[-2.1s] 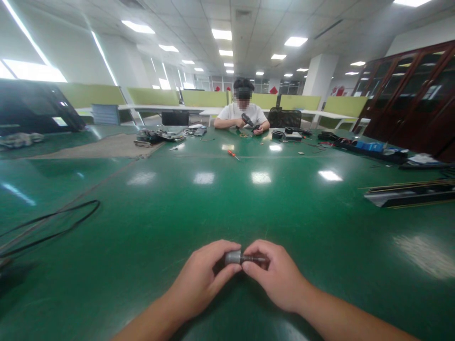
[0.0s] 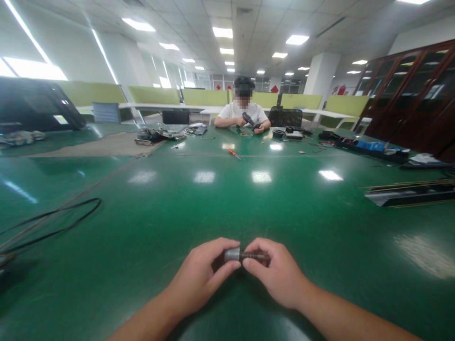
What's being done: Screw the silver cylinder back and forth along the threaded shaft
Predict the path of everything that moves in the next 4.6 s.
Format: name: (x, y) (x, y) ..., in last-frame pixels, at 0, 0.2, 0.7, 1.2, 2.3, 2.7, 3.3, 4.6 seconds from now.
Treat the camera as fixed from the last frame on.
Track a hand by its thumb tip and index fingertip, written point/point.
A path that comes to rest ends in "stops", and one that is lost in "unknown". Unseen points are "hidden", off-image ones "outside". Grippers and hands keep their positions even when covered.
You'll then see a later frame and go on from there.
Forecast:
left hand: (235, 264)/(240, 249) (235, 262)/(239, 250) (235, 262)/(239, 248) (235, 261)/(238, 247) (234, 261)/(238, 246) (232, 258)/(235, 243) (232, 258)/(234, 244) (227, 256)/(231, 241)
right hand: (246, 264)/(245, 264) (246, 262)/(245, 262) (246, 261)/(245, 261) (245, 260)/(246, 261) (245, 259)/(246, 260) (247, 255)/(249, 259) (247, 257)/(248, 258) (248, 253)/(249, 256)

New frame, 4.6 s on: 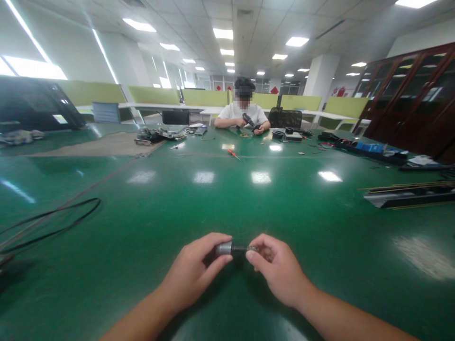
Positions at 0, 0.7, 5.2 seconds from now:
right hand: (248, 253)/(249, 256) (250, 253)/(252, 257) outside/(221, 319)

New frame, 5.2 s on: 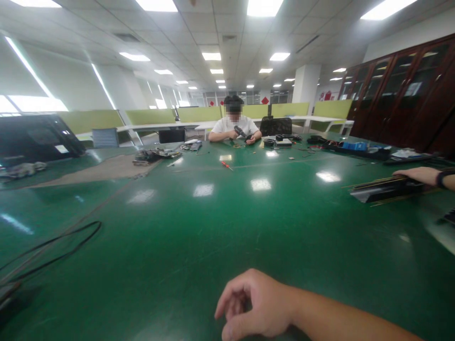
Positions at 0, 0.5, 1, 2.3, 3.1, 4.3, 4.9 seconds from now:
silver cylinder with dark threaded shaft: hidden hidden (188, 281) (230, 272) stops
right hand: outside/(215, 323) outside/(214, 332) (222, 329)/(223, 284) (242, 281)/(234, 270) (241, 281)/(235, 276) stops

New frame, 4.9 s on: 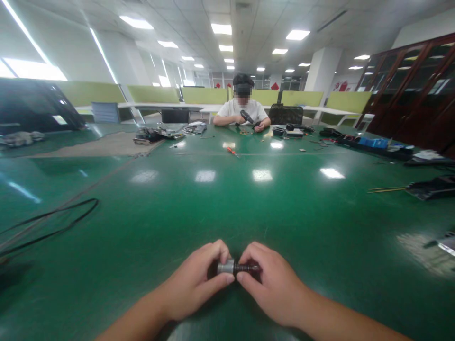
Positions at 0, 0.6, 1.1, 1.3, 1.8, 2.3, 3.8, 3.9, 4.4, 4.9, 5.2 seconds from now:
silver cylinder with dark threaded shaft: (235, 268) (234, 266) (234, 266) (234, 266) (233, 265) (233, 265) (231, 262) (231, 262) (230, 262) (230, 259) (229, 258)
left hand: (233, 274)/(225, 272) (231, 275)/(221, 272) (231, 272)/(221, 271) (230, 272)/(220, 271) (230, 272)/(220, 270) (229, 272)/(219, 270) (228, 268)/(218, 267) (228, 269)/(218, 267) (228, 267)/(217, 266) (225, 262)/(221, 259) (224, 261)/(222, 257)
right hand: (243, 276)/(243, 274) (242, 274)/(243, 273) (243, 273)/(243, 272) (243, 272)/(243, 271) (243, 273)/(243, 271) (242, 272)/(242, 270) (243, 269)/(243, 268) (243, 269)/(243, 267) (244, 267)/(244, 269) stops

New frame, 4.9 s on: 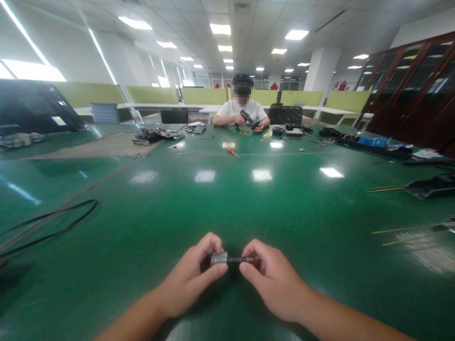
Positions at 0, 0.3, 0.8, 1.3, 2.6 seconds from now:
left hand: (224, 263)/(220, 260) (224, 262)/(221, 258) (223, 260)/(220, 257) (222, 259)/(219, 256) (218, 254)/(215, 252)

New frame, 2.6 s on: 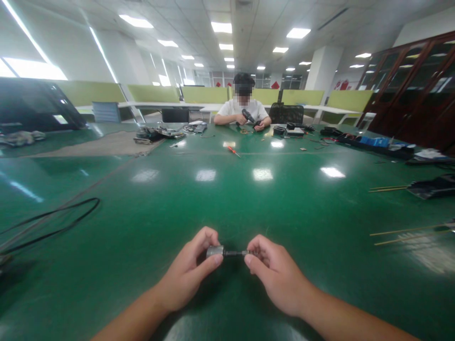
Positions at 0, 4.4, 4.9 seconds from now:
right hand: (246, 257)/(248, 263) (239, 316)/(223, 286) (238, 320)/(222, 282)

